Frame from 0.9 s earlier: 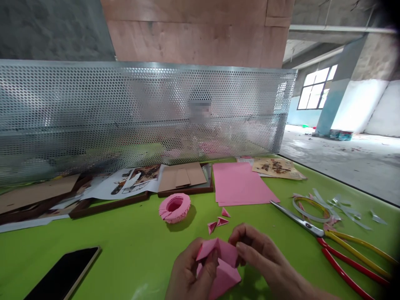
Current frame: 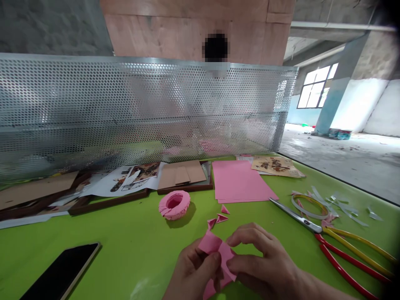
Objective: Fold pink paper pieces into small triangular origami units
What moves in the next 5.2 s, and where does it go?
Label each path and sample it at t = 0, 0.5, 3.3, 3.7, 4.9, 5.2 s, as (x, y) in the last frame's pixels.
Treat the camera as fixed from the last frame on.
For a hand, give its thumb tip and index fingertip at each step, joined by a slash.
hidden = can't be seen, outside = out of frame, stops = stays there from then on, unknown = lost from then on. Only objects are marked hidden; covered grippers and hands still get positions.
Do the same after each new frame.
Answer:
left hand: (227, 253)/(228, 262) (233, 256)/(232, 268) (235, 257)/(238, 258) (231, 259)/(233, 264) (231, 251)/(231, 253) (238, 255)/(235, 271)
right hand: (236, 268)/(231, 272) (228, 250)/(234, 256) (225, 252)/(233, 264) (228, 248)/(237, 259) (237, 229)/(226, 238) (227, 254)/(230, 259)

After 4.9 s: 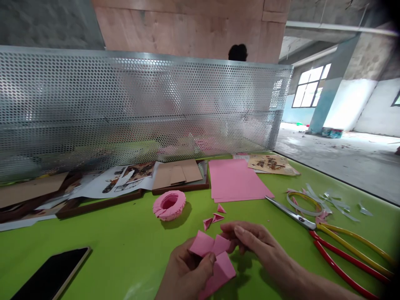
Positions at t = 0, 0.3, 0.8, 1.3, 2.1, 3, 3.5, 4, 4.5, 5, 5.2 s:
small pink origami paper piece: (211, 246) (218, 245) (219, 244) (221, 242) (222, 248) (221, 248) (225, 258) (223, 266) (223, 268) (224, 270) (225, 266)
left hand: (227, 252)/(227, 254) (234, 257)/(231, 273) (229, 255)/(227, 266) (228, 252)/(231, 252) (223, 251)/(221, 260) (229, 251)/(225, 267) unknown
right hand: (233, 229)/(222, 239) (222, 256)/(225, 261) (221, 259)/(223, 263) (223, 259)/(223, 264) (218, 264)/(217, 263) (219, 267)/(220, 261) (223, 262)/(225, 261) (228, 261)/(218, 264) (232, 256)/(218, 253) (235, 263)/(216, 263) (240, 254)/(223, 253)

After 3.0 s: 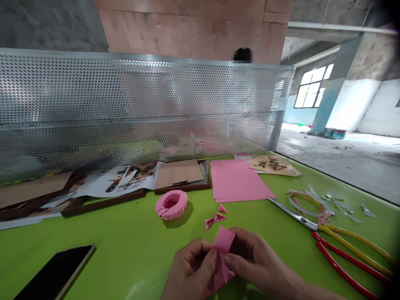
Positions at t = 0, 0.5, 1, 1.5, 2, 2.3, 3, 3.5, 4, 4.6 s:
small pink origami paper piece: (223, 247) (227, 256) (225, 264) (225, 266) (226, 268) (227, 264) (226, 260) (224, 266) (225, 267) (224, 256)
right hand: (221, 265)/(222, 259) (225, 260)/(227, 259) (230, 260)/(220, 262) (233, 255)/(220, 251) (237, 262)/(218, 261) (242, 253)/(225, 251) (233, 260)/(220, 243) (237, 264)/(221, 261) (236, 265)/(219, 261) (218, 255)/(225, 254)

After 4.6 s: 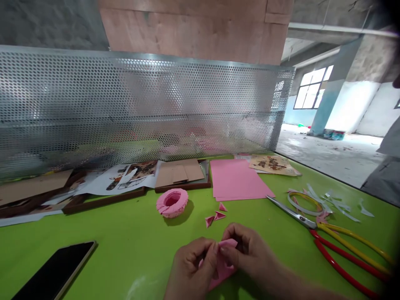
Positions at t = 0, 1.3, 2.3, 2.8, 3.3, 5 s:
small pink origami paper piece: (224, 253) (234, 254) (227, 251) (230, 258) (227, 245) (223, 243)
left hand: (226, 241)/(228, 267) (232, 250)/(235, 278) unknown
right hand: (219, 251)/(225, 250) (230, 250)/(233, 252) (229, 268)/(231, 260) (229, 261)/(236, 261) (236, 219)/(226, 239) (231, 245)/(226, 247)

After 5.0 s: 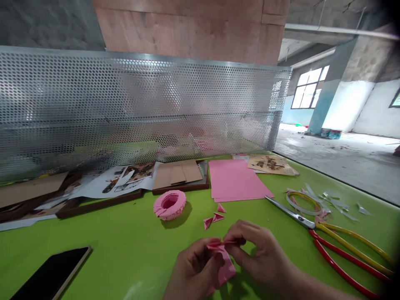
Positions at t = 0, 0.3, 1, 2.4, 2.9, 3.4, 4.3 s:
small pink origami paper piece: (221, 246) (217, 244) (211, 242) (211, 252) (212, 254) (210, 252) (215, 250)
left hand: (231, 254)/(232, 253) (224, 251)/(235, 264) (221, 242)/(223, 262) unknown
right hand: (229, 248)/(224, 250) (236, 248)/(223, 242) (229, 255)/(224, 263) (223, 263)/(216, 231) (225, 264)/(216, 228) (223, 266)/(215, 231) (227, 255)/(232, 262)

